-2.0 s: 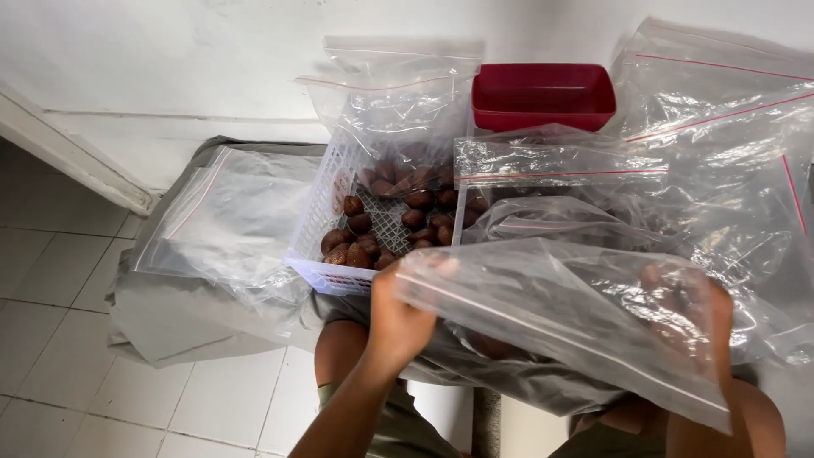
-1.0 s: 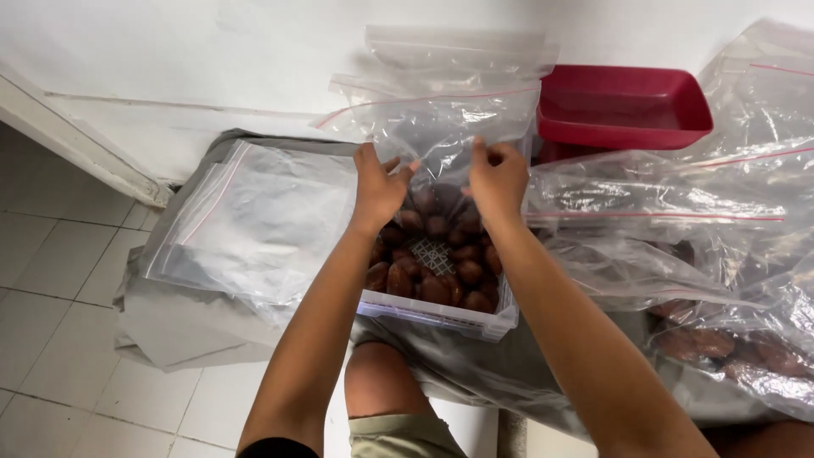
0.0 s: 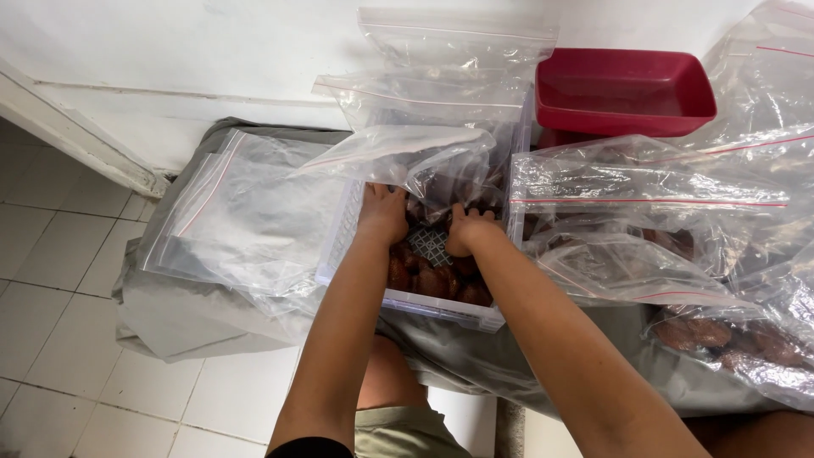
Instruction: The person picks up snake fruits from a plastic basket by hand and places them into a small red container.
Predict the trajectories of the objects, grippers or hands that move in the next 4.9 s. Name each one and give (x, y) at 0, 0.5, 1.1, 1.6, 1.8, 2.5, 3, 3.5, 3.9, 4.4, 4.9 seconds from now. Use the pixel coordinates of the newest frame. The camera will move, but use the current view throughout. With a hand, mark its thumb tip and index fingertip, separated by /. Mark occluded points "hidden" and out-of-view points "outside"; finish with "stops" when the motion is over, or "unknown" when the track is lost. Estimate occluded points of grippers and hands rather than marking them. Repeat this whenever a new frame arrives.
left hand: (399, 219)/(402, 182) (405, 227)/(399, 202) (409, 227)/(388, 205) (403, 233)/(390, 207) (402, 232)/(391, 208) (399, 226)/(392, 212) (402, 228)/(392, 210) (403, 226)/(391, 213) (408, 218)/(392, 208) (424, 237)/(405, 223) (404, 188)/(374, 146)
right hand: (450, 246)/(461, 218) (441, 250)/(456, 213) (428, 256)/(434, 231) (430, 247)/(436, 226) (435, 247)/(439, 227) (429, 251)/(443, 230) (420, 241)/(443, 237) (433, 231)/(439, 226) (428, 235)/(431, 224) (427, 229)/(423, 190) (462, 181)/(465, 144)

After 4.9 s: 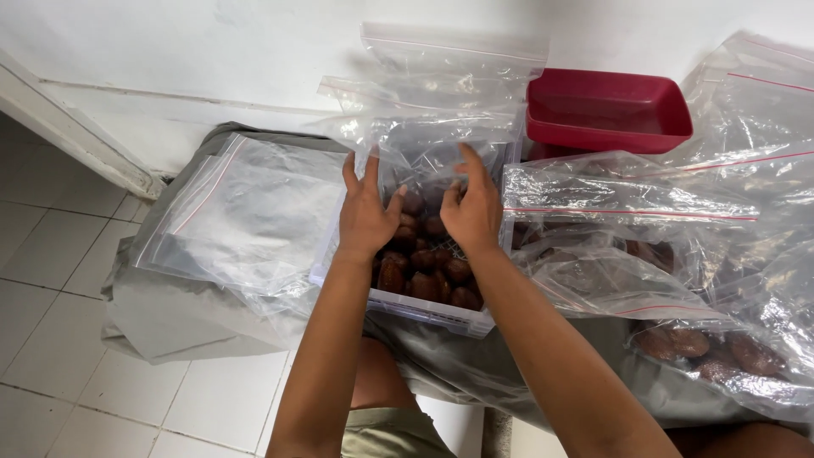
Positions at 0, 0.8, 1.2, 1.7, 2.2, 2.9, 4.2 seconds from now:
clear zip bag filled with snake fruits: (417, 165) (428, 153) (433, 162) (429, 200) (437, 173) (442, 182) (437, 185)
left hand: (403, 192)/(375, 151) (367, 146)/(362, 121) (383, 155)/(376, 116) (397, 218)/(402, 209) (405, 184)/(380, 137) (403, 233)/(393, 228) (408, 237)/(397, 218)
right hand: (458, 188)/(463, 153) (505, 169)/(499, 166) (475, 180)/(470, 165) (451, 242)/(446, 209) (455, 211)/(443, 162) (455, 252)/(466, 256) (448, 268)/(451, 261)

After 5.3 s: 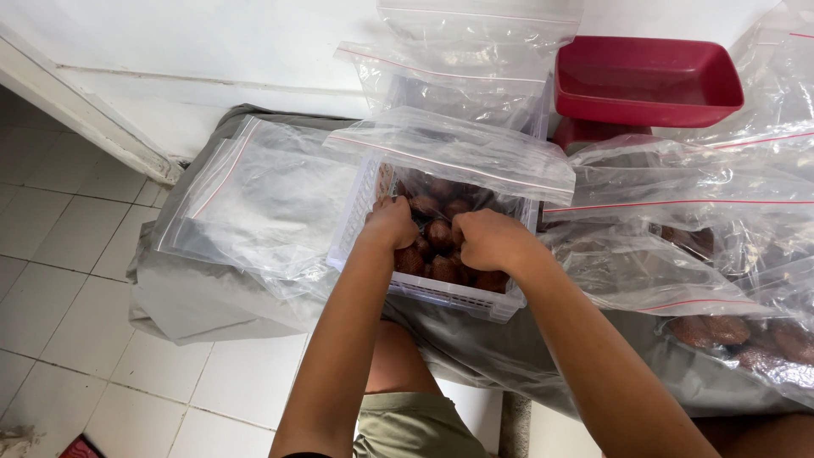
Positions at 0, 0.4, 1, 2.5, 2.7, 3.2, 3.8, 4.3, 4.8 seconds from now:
clear zip bag filled with snake fruits: (455, 168) (456, 169) (453, 167) (451, 173) (450, 171) (474, 163) (477, 127) (473, 133) (473, 133)
left hand: (412, 224)/(400, 210) (413, 226)/(402, 208) (409, 223)/(407, 208) (432, 234)/(436, 229) (430, 227)/(443, 216) (463, 193)/(454, 133) (470, 144)/(476, 91) (323, 166)/(327, 141) (326, 255)/(320, 231)
right hand: (469, 238)/(467, 247) (452, 245)/(440, 226) (439, 245)/(443, 224) (489, 240)/(467, 222) (482, 239)/(464, 223) (521, 206)/(515, 132) (504, 158)/(491, 95) (369, 179)/(351, 137) (330, 250)/(315, 208)

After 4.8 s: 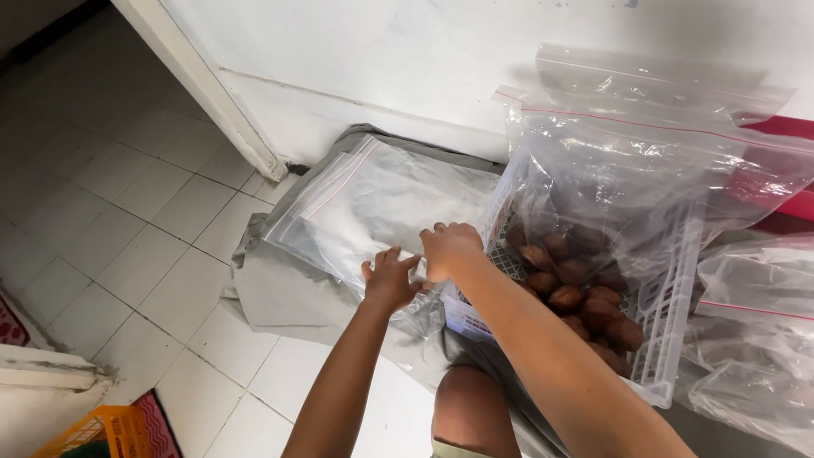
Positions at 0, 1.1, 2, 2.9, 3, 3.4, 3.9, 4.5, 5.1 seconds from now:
empty clear zip bag: (388, 223) (408, 245) outside outside outside outside outside outside outside
left hand: (422, 284)/(418, 259) (397, 235)/(391, 231) outside outside outside (640, 445)/outside outside (576, 431)/(570, 421) (605, 441)/(667, 448)
right hand: (431, 281)/(422, 237) (472, 199)/(466, 201) outside outside outside outside outside outside outside

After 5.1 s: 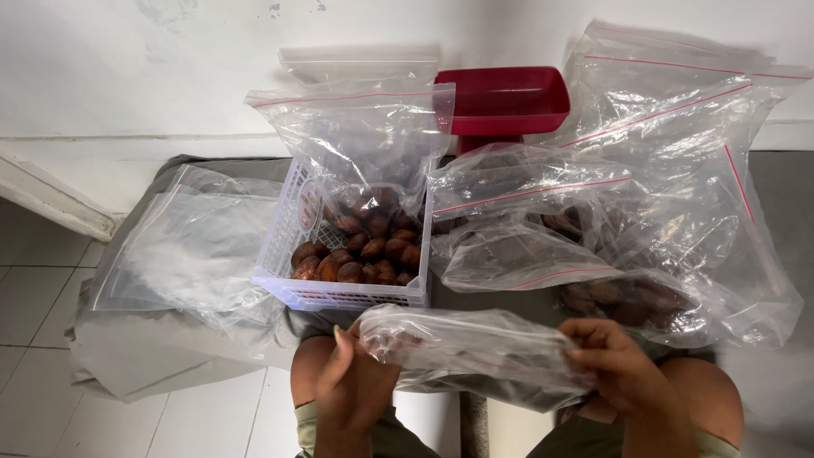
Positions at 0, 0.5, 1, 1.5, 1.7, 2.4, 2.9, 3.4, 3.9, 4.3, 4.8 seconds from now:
empty clear zip bag: (471, 350) (503, 359) (465, 349) (503, 342) (508, 349) (533, 340) (526, 347) (510, 364) (532, 347) (522, 343) (527, 340)
left hand: (347, 327)/(394, 316) (396, 366)/(409, 327) (361, 338)/(384, 319) (434, 346)/(434, 350) (410, 333)/(425, 331) (442, 341)/(431, 320) (438, 327)/(448, 318) (424, 351)/(427, 362) (431, 326)/(457, 326) (456, 351)/(440, 329) (435, 326)/(432, 317)
right hand: (576, 355)/(563, 347) (618, 360)/(617, 352) (553, 343)/(545, 341) (593, 305)/(583, 302) (600, 316)/(595, 312) (621, 319)/(641, 323) (621, 321)/(604, 304) (609, 330)/(592, 318) (641, 314)/(628, 321) (604, 347)/(614, 331) (617, 328)/(629, 315)

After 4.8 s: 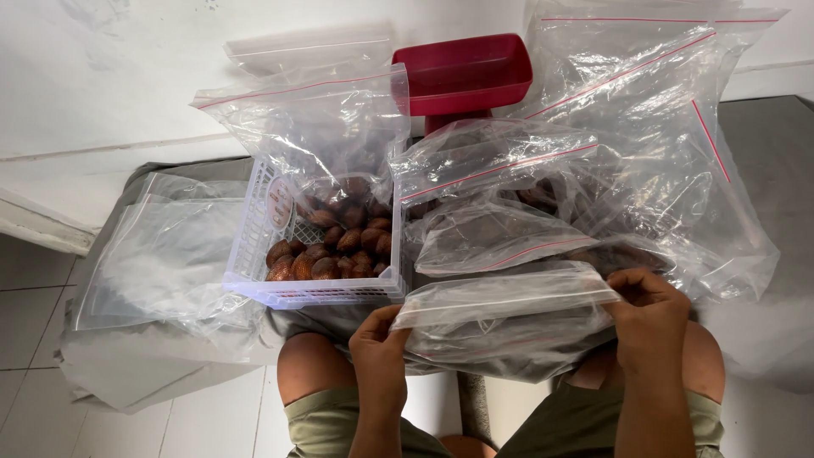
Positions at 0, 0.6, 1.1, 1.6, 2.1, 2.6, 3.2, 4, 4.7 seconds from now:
empty clear zip bag: (506, 318) (474, 335) (512, 321) (500, 317) (489, 345) (479, 330) (515, 319) (513, 299) (505, 277)
left hand: (413, 313)/(411, 304) (367, 321)/(384, 306) (441, 343)/(430, 324) (410, 335)/(415, 315) (391, 350)/(389, 355) (408, 352)/(396, 331) (434, 346)/(431, 338) (445, 326)/(436, 292) (501, 312)/(509, 313)
right hand: (596, 297)/(607, 283) (569, 339)/(557, 349) (596, 297)/(608, 299) (592, 297)/(593, 283) (594, 340)/(580, 352) (569, 326)/(573, 322) (608, 305)/(626, 286) (574, 286)/(603, 257) (522, 331)/(490, 250)

